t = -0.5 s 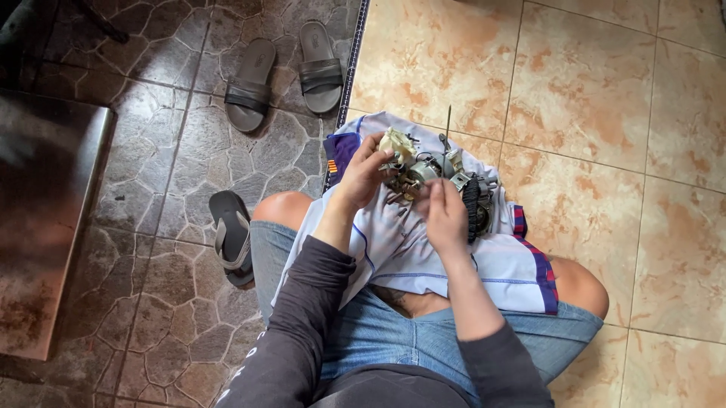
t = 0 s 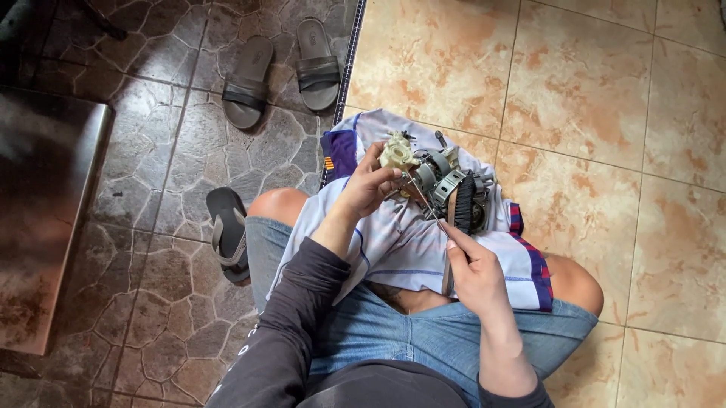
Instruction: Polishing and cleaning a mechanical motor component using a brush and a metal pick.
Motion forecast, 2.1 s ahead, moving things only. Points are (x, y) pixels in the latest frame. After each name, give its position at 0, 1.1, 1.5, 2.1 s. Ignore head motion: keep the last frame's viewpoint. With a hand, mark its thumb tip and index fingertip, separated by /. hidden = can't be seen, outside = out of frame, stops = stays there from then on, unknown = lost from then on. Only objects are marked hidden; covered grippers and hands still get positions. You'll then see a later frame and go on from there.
thin metal pick: (427, 202) (421, 204) (428, 214) (419, 188)
left hand: (400, 172)/(394, 145) (397, 170)/(388, 129) (406, 176)/(402, 139) (394, 162)/(385, 132)
right hand: (452, 246)/(441, 225) (451, 248)/(436, 232) (450, 250)/(435, 229) (454, 229)/(437, 201)

